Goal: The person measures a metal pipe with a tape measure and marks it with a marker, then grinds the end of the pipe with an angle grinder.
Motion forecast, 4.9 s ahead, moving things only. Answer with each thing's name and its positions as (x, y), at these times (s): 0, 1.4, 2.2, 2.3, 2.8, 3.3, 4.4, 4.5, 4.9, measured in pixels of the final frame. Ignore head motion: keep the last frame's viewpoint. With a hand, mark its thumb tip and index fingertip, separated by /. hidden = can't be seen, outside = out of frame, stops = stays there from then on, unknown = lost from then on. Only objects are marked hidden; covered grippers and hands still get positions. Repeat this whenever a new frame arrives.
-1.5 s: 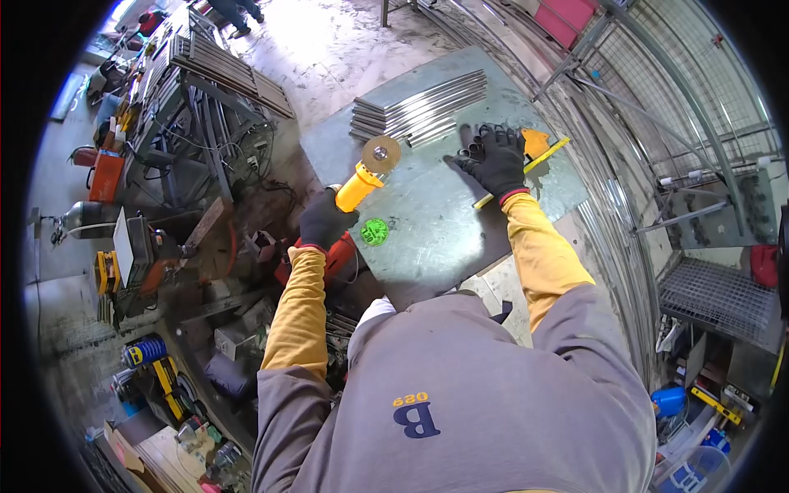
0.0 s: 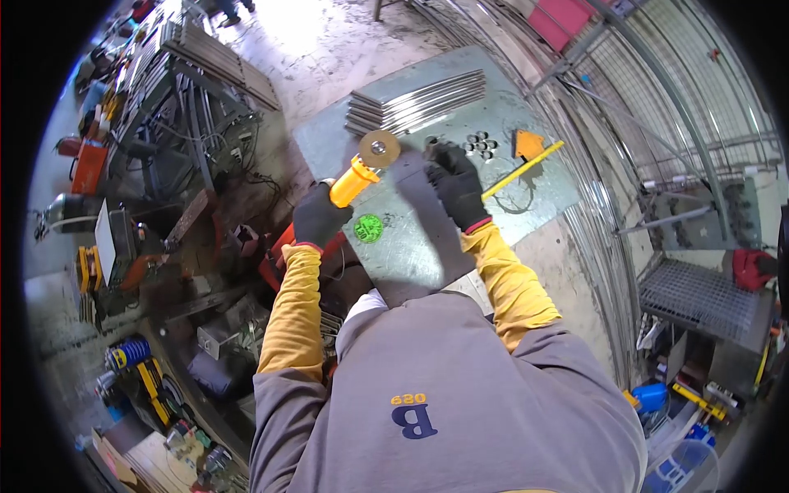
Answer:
short steel pipe: (433, 150) (432, 194) (424, 230) (431, 231) (442, 213) (442, 213) hidden hidden (424, 268)
short steel pipe: hidden hidden hidden hidden hidden (414, 133) (424, 174) (426, 182) (429, 223)
left hand: (350, 209)/(337, 185) (349, 208)/(333, 183) (349, 208)/(334, 184) (349, 207)/(335, 182) (353, 206)/(335, 182) (354, 206)/(334, 183) (348, 207)/(322, 183) (345, 196)/(317, 176) (420, 230)/(421, 205)
right hand: (426, 169)/(428, 146) (419, 188)/(423, 170) (422, 231)/(422, 213) (422, 233)/(423, 209) (461, 153)/(459, 134) (426, 138)/(416, 127) (427, 174)/(431, 165) (427, 192)/(433, 183) (429, 219)/(425, 210)

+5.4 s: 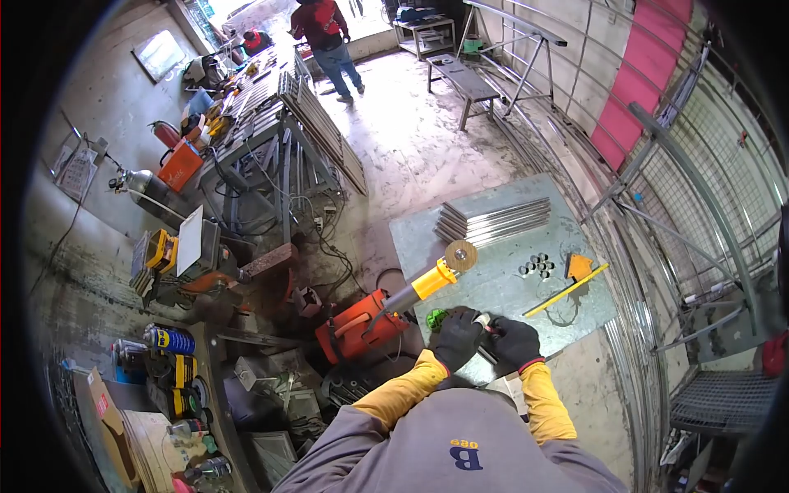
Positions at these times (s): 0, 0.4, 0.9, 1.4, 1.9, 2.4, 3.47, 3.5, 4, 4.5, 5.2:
short steel pipe: (485, 354) (490, 356) (496, 351) (501, 338) (502, 340) (504, 342) (501, 343) (501, 343) (477, 335) (465, 338) (458, 353)
short steel pipe: (492, 329) (505, 324) (508, 324) (512, 323) (529, 293) (535, 273) hidden hidden hidden hidden hidden
yellow measuring tape strip: (567, 290) (567, 290) (567, 290) (567, 290) (567, 290) (567, 290) (568, 311) (566, 309) (505, 343) (492, 344) (481, 352)
white marker pen: hidden hidden hidden hidden hidden hidden hidden hidden (453, 304) (462, 324) (454, 328)
left hand: (481, 332)/(484, 319) (491, 330)/(494, 316) (492, 333)/(502, 318) (494, 331)/(493, 324) (496, 331)/(496, 320) (499, 330)/(502, 316) (495, 327)/(496, 311) (494, 326)/(495, 311) (458, 308)/(451, 298) (464, 336)/(466, 314) (455, 340)/(461, 314)
right hand: (494, 334)/(495, 323) (502, 323)/(501, 315) (510, 322)/(506, 321) (510, 322)/(510, 316) (519, 291)/(518, 289) (537, 276)/(538, 261) (572, 313)/(569, 303) (571, 312)/(568, 302) (498, 345)/(502, 328) (491, 349)/(493, 338) (486, 363)/(486, 352)

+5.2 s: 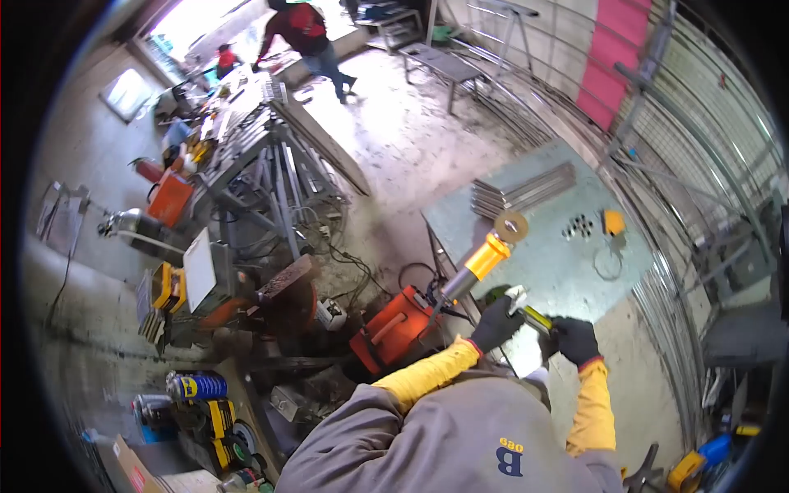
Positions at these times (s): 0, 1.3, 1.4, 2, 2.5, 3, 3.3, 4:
white marker pen: (517, 303) (519, 297) (510, 295) (508, 303) (502, 300) (493, 299) (490, 299) (469, 309)
left hand: (520, 315)/(520, 288) (525, 308)/(524, 303) (516, 306)/(518, 303) (512, 312)/(508, 307) (508, 308)/(508, 306) (500, 307)/(500, 301) (499, 305)/(497, 302) (476, 290)/(486, 281)

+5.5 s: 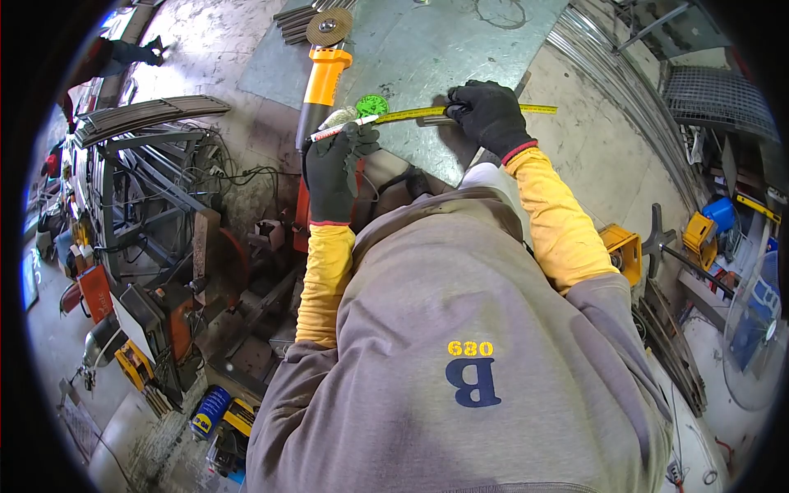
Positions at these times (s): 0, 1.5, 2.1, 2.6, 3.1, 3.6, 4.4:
yellow measuring tape strip: (459, 110) (463, 109) (463, 110) (463, 109) (463, 109) (462, 109) (532, 110)
white marker pen: (343, 128) (401, 124) (402, 124) (402, 123) (401, 124) (399, 125) hidden
left hand: (347, 127)/(351, 114) (416, 126)/(414, 113) (416, 125)/(414, 112) (415, 125)/(413, 113) (415, 125)/(414, 114) (412, 126)/(411, 116) (432, 116)/(430, 105)

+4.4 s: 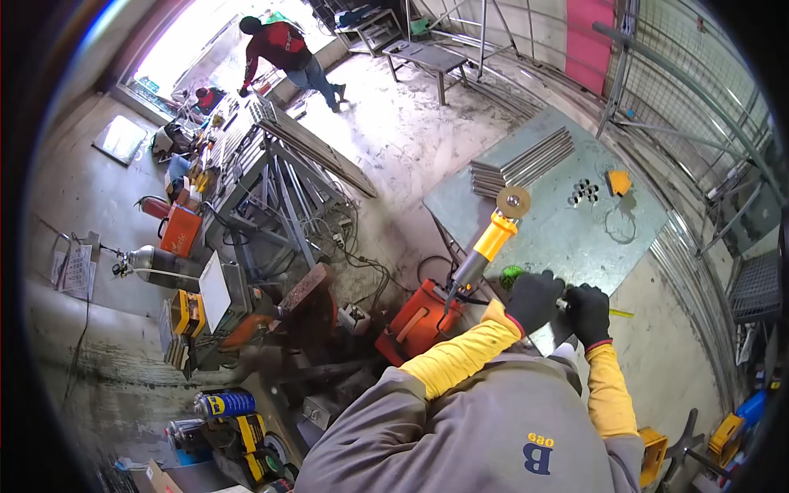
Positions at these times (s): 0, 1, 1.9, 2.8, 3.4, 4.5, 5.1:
short steel pipe: (563, 306) (560, 304) (593, 293) (579, 289) (584, 284) (582, 293) (576, 296)
yellow measuring tape strip: (616, 313) (582, 273) (557, 296) (542, 313) (575, 294) (548, 336) (581, 299)
white marker pen: hidden (547, 294) (511, 336) (503, 330) (570, 289) (565, 300) (561, 301)
left hand: (554, 300)/(555, 292) (548, 304)/(542, 295) (526, 340)/(515, 329) (516, 339)/(510, 326) (591, 305)/(575, 297) (581, 310)/(570, 316) (576, 307)/(564, 314)
right hand: (569, 300)/(568, 295) (565, 310)/(567, 292) (597, 288)/(583, 288) (577, 302)/(576, 281) (591, 306)/(594, 282) (583, 302)/(583, 287) (580, 304)/(581, 289)

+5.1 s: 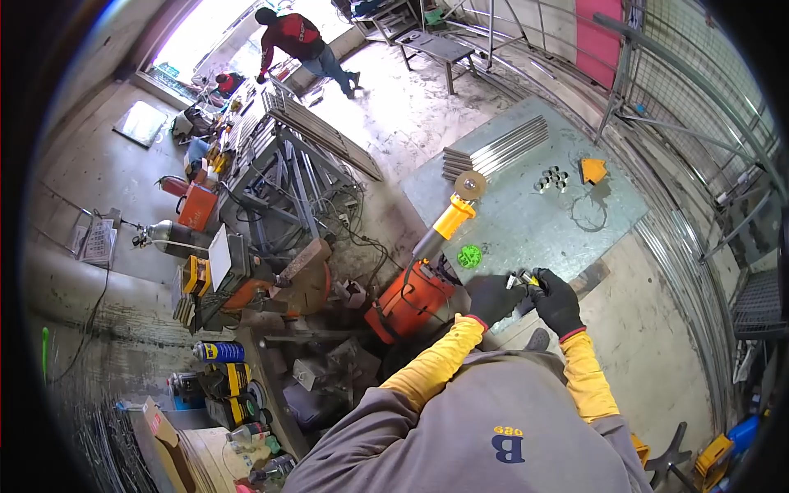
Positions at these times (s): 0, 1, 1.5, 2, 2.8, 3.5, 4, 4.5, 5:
yellow measuring tape strip: (533, 281) (492, 320) (493, 319) (494, 318) (496, 316) (494, 317) (497, 312) (504, 304) (502, 305)
white marker pen: (510, 281) (501, 274) (502, 273) (502, 272) (503, 271) (499, 270) (509, 272) stops

